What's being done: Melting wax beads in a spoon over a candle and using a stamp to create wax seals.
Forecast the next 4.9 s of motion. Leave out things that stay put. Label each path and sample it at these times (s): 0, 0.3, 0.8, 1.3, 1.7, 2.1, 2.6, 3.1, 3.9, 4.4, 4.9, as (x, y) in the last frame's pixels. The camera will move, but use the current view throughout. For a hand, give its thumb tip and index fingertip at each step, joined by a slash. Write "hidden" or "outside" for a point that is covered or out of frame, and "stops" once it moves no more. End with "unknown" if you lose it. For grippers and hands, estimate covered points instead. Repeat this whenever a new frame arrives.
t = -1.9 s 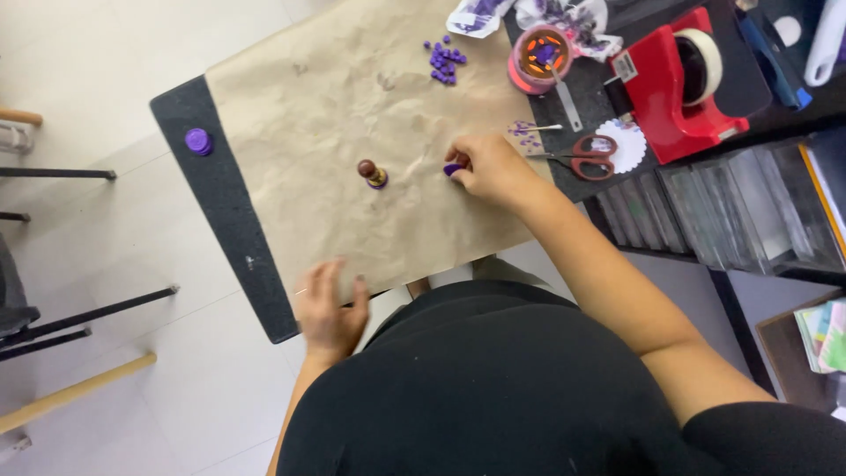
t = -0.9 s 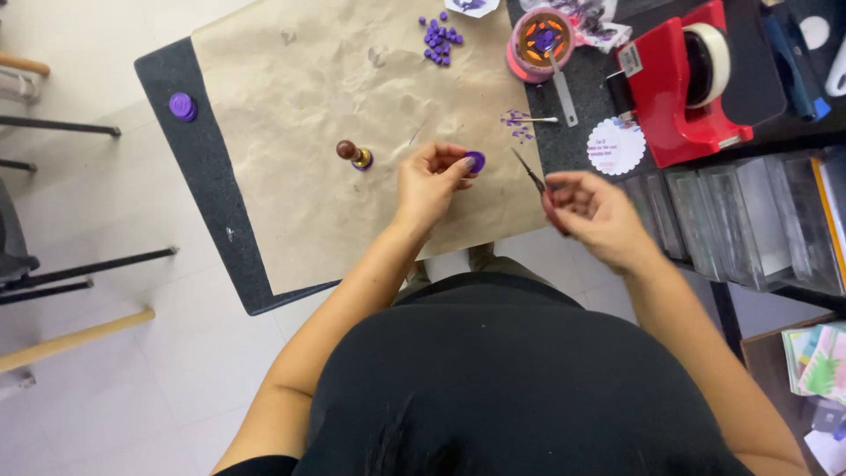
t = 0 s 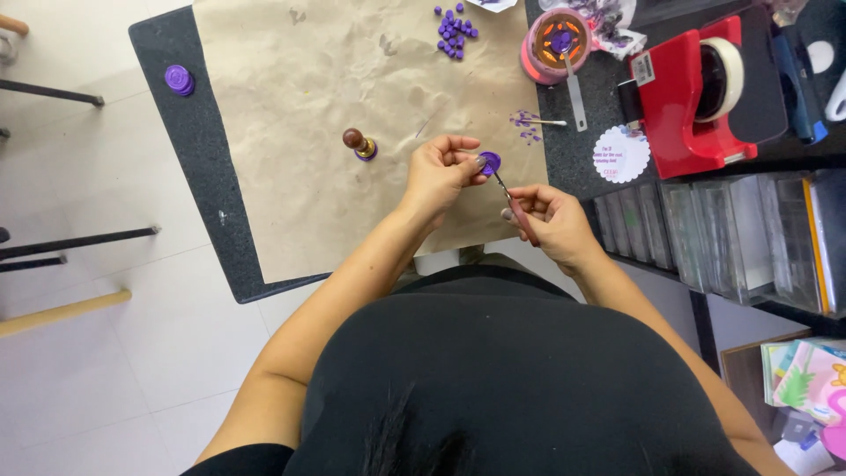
red-handled scissors: (516, 206) (518, 207) (525, 197) (528, 195) (541, 169) (524, 152) (513, 146) (518, 195) (509, 198) stops
left hand: (477, 162)/(475, 145) (483, 167)/(484, 141) (488, 177)/(505, 162) (487, 176)/(499, 158) (491, 162)/(494, 145) (491, 163)/(490, 152) (490, 165)/(488, 156) (485, 156)/(481, 147) (475, 162)/(475, 157) stops
right hand: (502, 215)/(506, 193) (505, 212)/(510, 192) (517, 212)/(516, 189) (524, 212)/(521, 190) (522, 178)/(529, 160) (505, 158)/(521, 139) (488, 156)/(508, 130) (511, 202)/(511, 193) (497, 202)/(501, 194) (500, 204)/(503, 199) (494, 202)/(497, 197)

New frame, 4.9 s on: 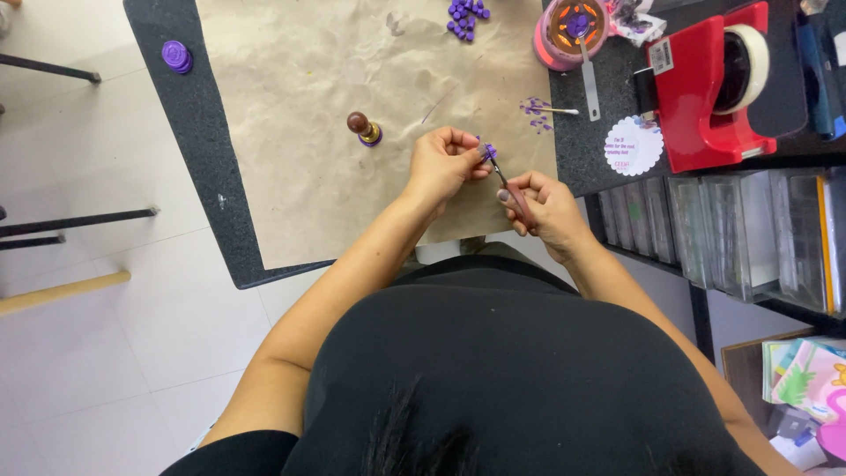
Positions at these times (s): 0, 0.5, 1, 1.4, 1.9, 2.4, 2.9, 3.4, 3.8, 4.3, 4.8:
purple wax seal: (488, 152) (486, 150) (486, 147) (485, 148) (485, 150) (486, 148) (486, 150) (488, 153) (478, 148) (466, 142) (466, 142)
red-handled scissors: (512, 190) (513, 191) (515, 186) (514, 186) (512, 188) (514, 189) (519, 183) (536, 173) (552, 177) (502, 182) (500, 183)
left hand: (479, 152)/(476, 143) (479, 151)/(476, 143) (481, 145)/(475, 139) (480, 147)/(472, 141) (478, 151)/(472, 142) (483, 150)/(475, 142) (482, 145)/(479, 141) (495, 158)/(499, 138) (484, 137)/(488, 131) (516, 160)/(535, 172) (515, 164)/(530, 177)
right hand: (500, 194)/(503, 189) (500, 197)/(505, 191) (507, 191)/(510, 189) (502, 192)/(506, 190) (501, 197)/(506, 194) (504, 198)/(508, 193) (508, 191)/(513, 186) (543, 193)/(542, 163) (556, 192)/(560, 169) (569, 194)/(546, 184) (652, 174)/(626, 133)

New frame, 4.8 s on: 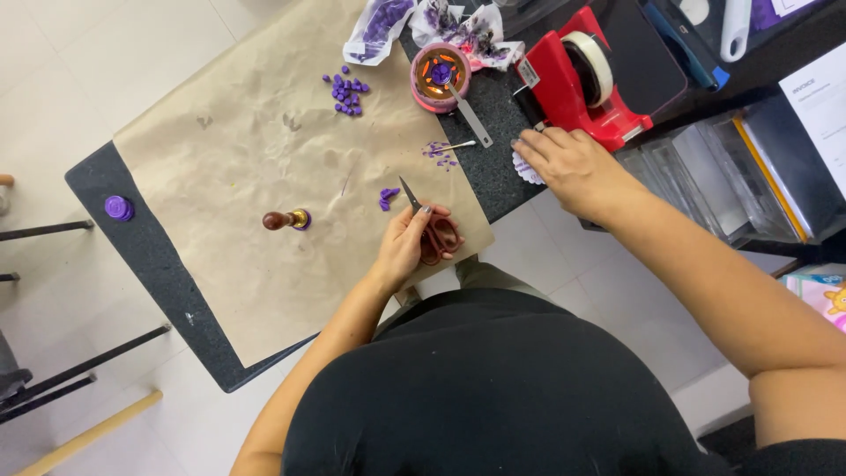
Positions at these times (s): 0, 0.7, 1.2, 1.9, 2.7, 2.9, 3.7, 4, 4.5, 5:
white scalloped paper tag: (535, 159) (559, 154) (708, 36) outside outside stops
white tealight candle: (694, 9) (694, 9) (694, 9) (694, 9) (706, 3) outside (488, 186) stops
left hand: (430, 208)/(449, 214) (432, 209)/(448, 210) (441, 212)/(446, 221) (443, 210)/(447, 218) (438, 211)/(425, 207) (433, 210)/(418, 206) (487, 208)/(475, 166) (486, 201)/(476, 164) (486, 195)/(483, 173) (482, 192)/(482, 174)
right hand: (562, 174)/(522, 147) (570, 157)/(564, 141) (751, 36)/(766, 9) outside (710, 14)/(716, 7) (748, 2)/outside (484, 200)/(488, 188) (488, 195)/(491, 186) stops

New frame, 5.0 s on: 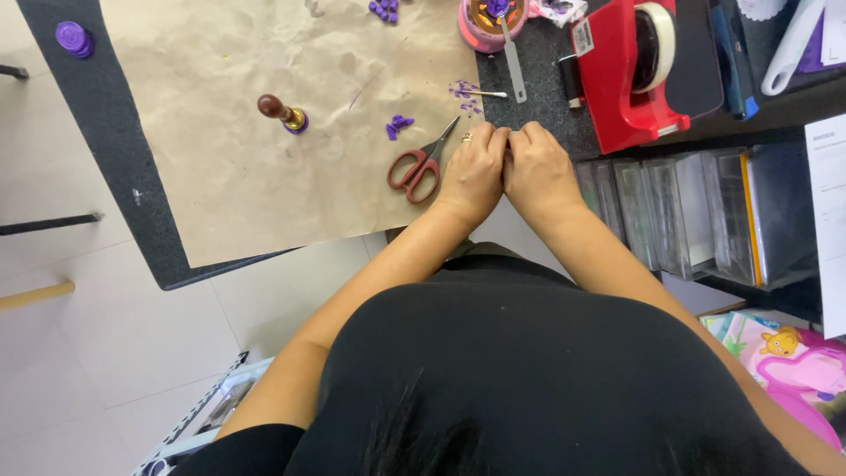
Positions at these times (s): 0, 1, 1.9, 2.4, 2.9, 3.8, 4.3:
black lighter: (570, 82) (570, 82) (570, 82) (579, 98) (557, 176) (565, 144) (562, 146)
left hand: (499, 151)/(507, 130) (507, 163)/(506, 132) (518, 158)/(507, 127) (525, 155)/(514, 116) (554, 193)/(554, 187) (511, 149)/(498, 136) (512, 150)/(498, 125)
right hand: (508, 151)/(514, 151) (514, 148)/(514, 142) (551, 126)/(548, 118) (573, 125)/(574, 121) (563, 184)/(582, 149) (577, 141)/(549, 143) (571, 124)/(547, 147)

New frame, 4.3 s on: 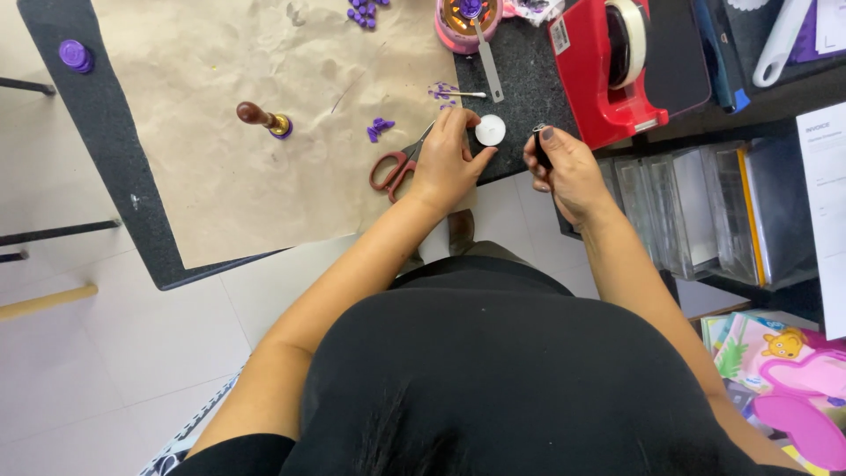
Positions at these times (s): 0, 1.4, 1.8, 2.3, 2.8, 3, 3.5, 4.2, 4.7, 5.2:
white tealight candle: (489, 130) (505, 145) (504, 145) (503, 146) (505, 146) (506, 146) (502, 140) (491, 129) stops
black lighter: (542, 145) (543, 142) (530, 143) (532, 144) (532, 141) (532, 141) (530, 138) (761, 42) (738, 18) (741, 22)
left hand: (491, 151)/(475, 126) (509, 159)/(491, 137) (513, 158)/(490, 139) (511, 161)/(489, 144) (513, 163)/(493, 142) (512, 161)/(494, 140) (505, 157)/(490, 130) (493, 146)/(476, 131) (476, 150)/(463, 122) (457, 106)/(463, 98)
right hand: (545, 123)/(524, 147) (546, 128)/(540, 155) (532, 138)/(537, 147) (534, 137)/(540, 148) (535, 134)/(541, 145) (534, 132)/(539, 144) (535, 132)/(541, 142) (758, 53)/(760, 26) (757, 10)/outside (745, 96)/(737, 86)

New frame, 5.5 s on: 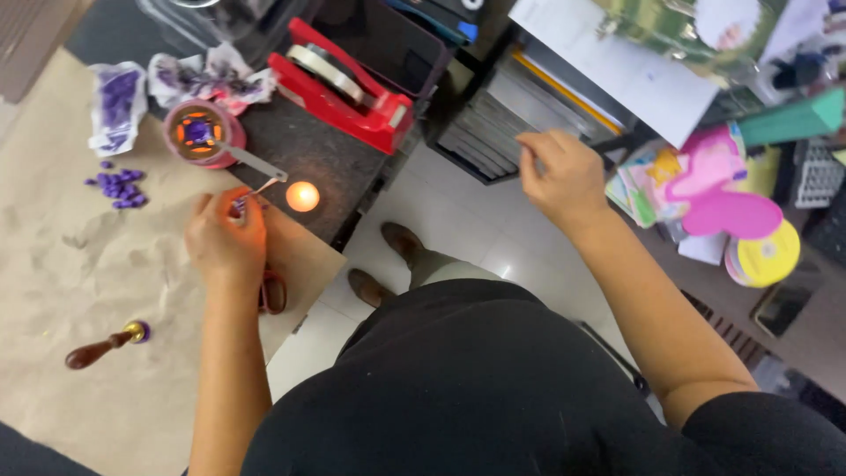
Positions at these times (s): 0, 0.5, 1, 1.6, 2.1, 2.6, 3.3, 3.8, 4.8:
wet wipes pack with pink lid: (693, 171) (693, 176) (679, 175) stops
white wet wipe: hidden hidden hidden (687, 166) (728, 162) (771, 175) (357, 320) (139, 332) (163, 168)
metal wax melting spoon: (234, 151) (234, 151) (234, 151) (234, 151) (234, 151) (234, 151) (234, 151) (226, 151) (249, 129)
left hand: (250, 198)/(247, 194) (381, 235)/(383, 239) (515, 241)/(519, 243) (535, 256)/(541, 260) (547, 266)/(545, 270) (565, 281)/(558, 266) (332, 321)/(341, 328) (80, 347)/(102, 329) (141, 165)/(159, 171)
right hand: (527, 147)/(519, 143) (716, 193)/(736, 172) (700, 174)/(691, 169) (684, 183)/(691, 161) (746, 160)/(743, 155) (808, 135)/(816, 128) (365, 283)/(358, 275) (246, 174)/(256, 150) (274, 135)/(254, 119)

